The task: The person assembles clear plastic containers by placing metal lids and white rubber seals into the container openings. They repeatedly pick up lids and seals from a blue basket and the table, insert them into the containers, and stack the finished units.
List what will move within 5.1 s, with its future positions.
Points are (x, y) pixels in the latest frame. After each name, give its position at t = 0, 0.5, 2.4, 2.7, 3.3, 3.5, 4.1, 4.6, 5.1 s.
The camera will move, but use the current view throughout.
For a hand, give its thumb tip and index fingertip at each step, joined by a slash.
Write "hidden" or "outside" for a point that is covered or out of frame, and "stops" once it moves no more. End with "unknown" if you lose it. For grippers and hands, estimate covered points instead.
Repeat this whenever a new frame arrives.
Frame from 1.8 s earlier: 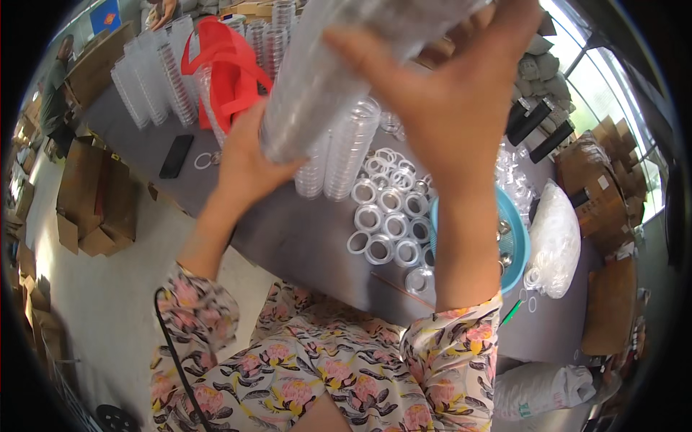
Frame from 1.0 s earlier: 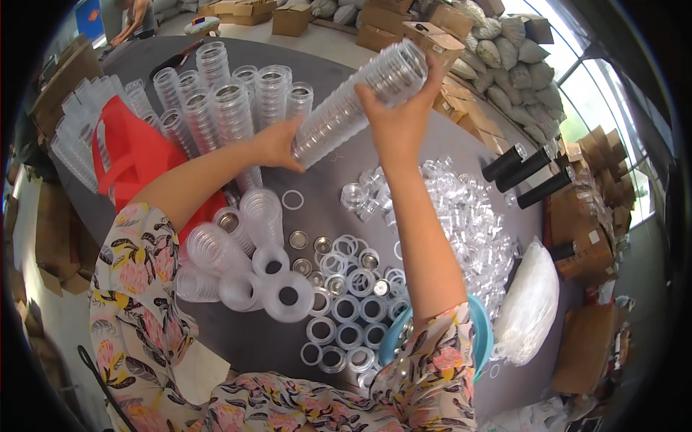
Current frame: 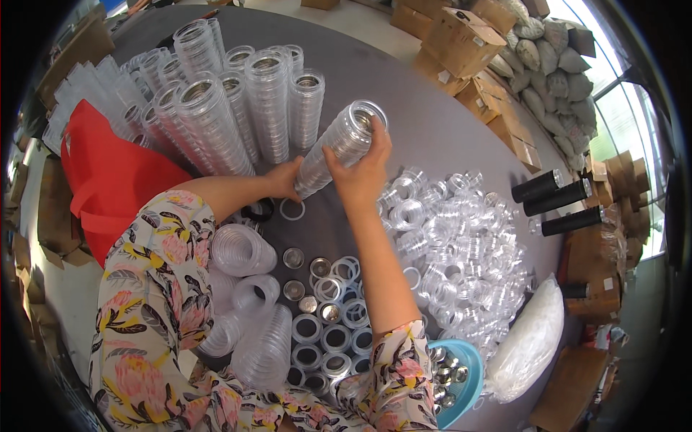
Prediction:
tall stack of clear containers with metal lids: (341, 149) (297, 147) (262, 129) stops
stack of empty clear containers: (263, 348) (263, 348) (263, 348) (265, 351) (300, 316) (299, 315) (259, 388) (265, 399) (265, 403)
left hand: (297, 203)/(305, 162) (277, 190)/(268, 148) unknown
right hand: (327, 150)/(375, 116) (285, 158)/(327, 108) (290, 317)/(275, 237) (245, 354)/(249, 335) (278, 363)/(288, 356) (273, 368)/(280, 357) (249, 405)/(241, 387) (405, 394)/(417, 379) (398, 400)/(404, 394)

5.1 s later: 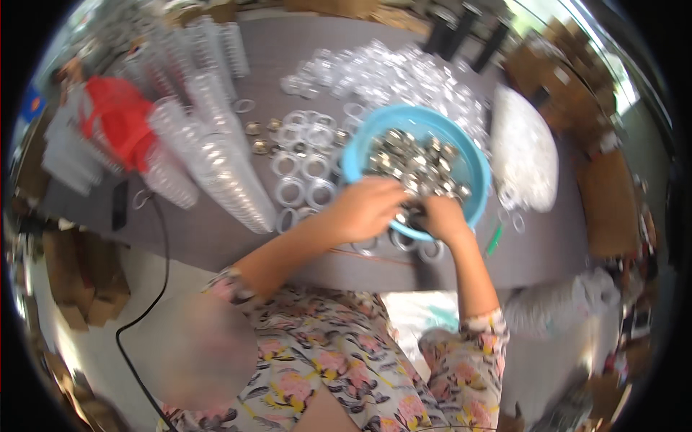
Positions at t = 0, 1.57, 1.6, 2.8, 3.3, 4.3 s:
round metal lid: hidden (213, 157) (213, 157) (216, 234) (222, 236) (211, 242)
round metal lid: hidden (442, 180) (441, 181) (221, 163) stops
clear plastic container: hidden (216, 157) (216, 157) (220, 235) (223, 237) (213, 244)
left hand: (394, 214)/(404, 197) (209, 172)/(214, 154) (211, 174)/(215, 157) (228, 246)/(224, 239) (251, 261)/(245, 243) (396, 197)/(396, 189)
right hand: (416, 220)/(420, 215) (432, 181)/(435, 177) (429, 181)/(432, 177) (234, 180)/(233, 174) (378, 169)/(380, 163) (420, 201)/(418, 194)

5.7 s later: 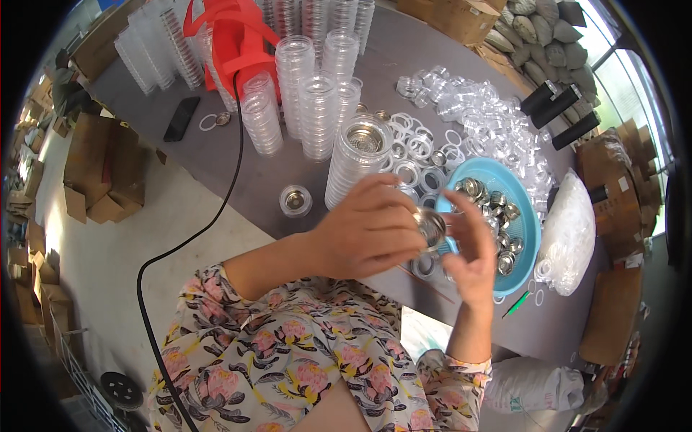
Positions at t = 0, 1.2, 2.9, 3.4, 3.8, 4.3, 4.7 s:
stack of empty clear containers: (353, 164) (353, 164) (353, 164) (353, 164) (353, 164) (354, 186) (347, 180)
round metal lid: (364, 137) (295, 191) hidden hidden hidden hidden hidden
round metal lid: (429, 228) (360, 142) (361, 132) (293, 181) (297, 194) stops
round metal lid: hidden hidden hidden (372, 143) (357, 153) (363, 153) (291, 157)
clear plastic container: (364, 139) (297, 195) hidden hidden hidden hidden hidden
clear plastic container: hidden (359, 144) (367, 137) (294, 187) (298, 196) stops
clear plastic container: hidden hidden hidden (357, 153) (357, 153) (368, 157) (296, 160)
left hand: (401, 245)/(413, 240) (296, 208)/(299, 200) (363, 144)/(366, 133) (294, 198)/(297, 186) (316, 199)/(320, 173) (357, 175)/(366, 164) (267, 148)/(276, 140)
right hand: (434, 243)/(446, 204) (361, 165)/(363, 158) (486, 206)/(485, 209) (382, 165)/(379, 156) (373, 173)/(368, 166) (335, 194)/(372, 146) (334, 187)/(370, 146)

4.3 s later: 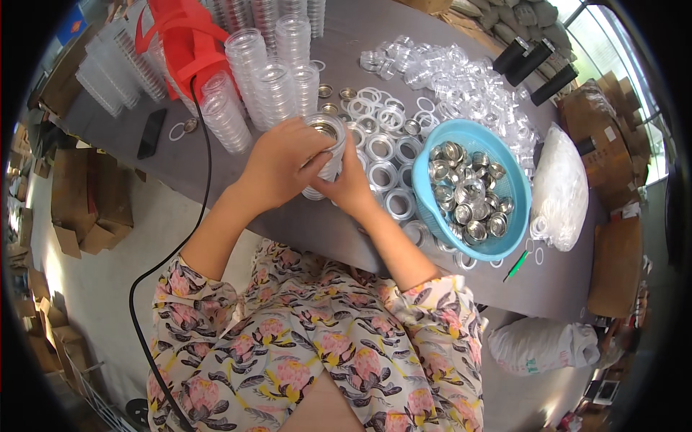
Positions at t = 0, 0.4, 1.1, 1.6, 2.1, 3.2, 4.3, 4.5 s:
round metal lid: (323, 132) (256, 150) (245, 161) (263, 182) hidden hidden hidden hidden
round metal lid: hidden hidden hidden hidden hidden (400, 129) (319, 138) (321, 138)
clear plastic container: (324, 134) (259, 152) (245, 163) (268, 184) hidden hidden hidden hidden
left hand: (320, 155)/(328, 142) (230, 146)/(238, 136) (239, 173)/(241, 159) (273, 183)/(276, 162) (317, 162)/(320, 148) (325, 169)/(331, 141) (314, 162)/(317, 152) (315, 158)/(316, 150)
right hand: (305, 179)/(336, 124) (304, 172)/(334, 124) (315, 192)/(351, 140) (302, 166)/(334, 121) (450, 188)/(457, 179) (407, 153)/(411, 140) (298, 172)/(328, 127) (297, 171)/(329, 127)

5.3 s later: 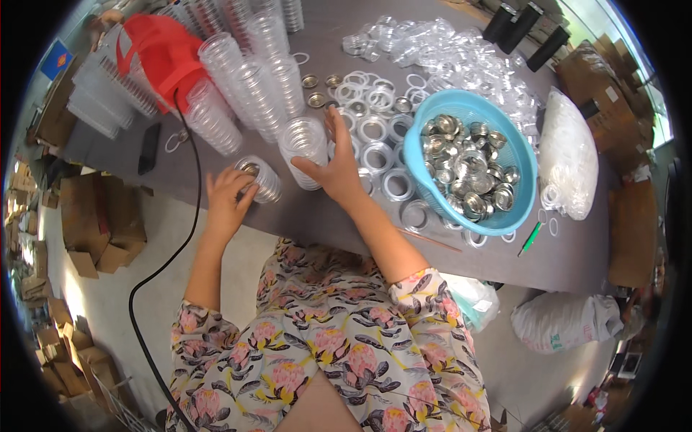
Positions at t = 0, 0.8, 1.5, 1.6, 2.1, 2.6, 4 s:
round metal lid: hidden hidden (451, 118) (414, 121) (287, 127) (300, 134) (242, 171)
clear plastic container: hidden hidden hidden hidden (300, 138) (301, 138) (245, 173)
left hand: (252, 191)/(250, 182) (240, 190)/(243, 180) (254, 193)/(258, 181) (272, 195)/(278, 177) (284, 148)/(283, 137) (296, 156)/(300, 146) (249, 194)/(245, 170)
right hand: (294, 158)/(328, 111) (435, 167)/(435, 161) (439, 131)/(449, 128) (404, 142)/(414, 134) (305, 174)/(321, 128) (287, 167)/(313, 119) (287, 173)/(311, 127)

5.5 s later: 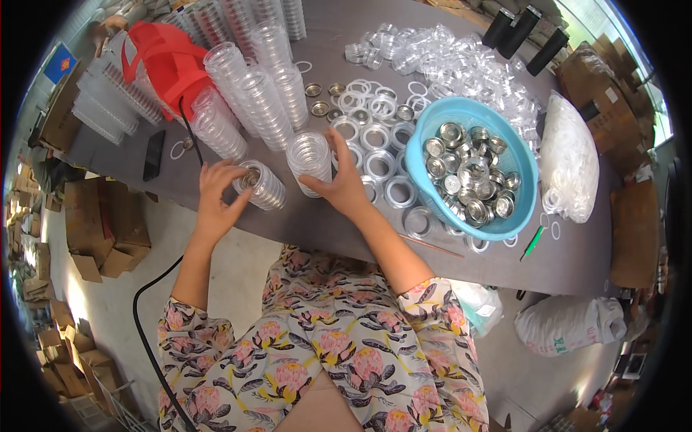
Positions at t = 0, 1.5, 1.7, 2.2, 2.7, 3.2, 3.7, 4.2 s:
round metal lid: hidden (452, 135) (448, 133) (326, 121) (308, 149) (272, 135) (242, 177) (244, 174)
handful of metal lids: hidden (479, 133) (476, 136) (411, 170) (340, 184) (326, 184) (352, 186) (338, 200)
clear plastic container: hidden hidden hidden hidden (310, 152) (274, 137) (246, 176) (246, 175)
left hand: (249, 192)/(247, 174) (316, 205)/(321, 185) (371, 193)/(376, 169) (315, 143)/(316, 128) (299, 174)/(307, 161) (259, 146)/(263, 140) (252, 191)/(252, 174) (324, 215)/(337, 192)
right hand: (302, 179)/(330, 130) (473, 127)/(474, 118) (476, 125)/(474, 115) (401, 164)/(407, 153) (324, 186)/(339, 150) (307, 184)/(326, 148) (342, 168)/(343, 158) (352, 165)/(329, 171)

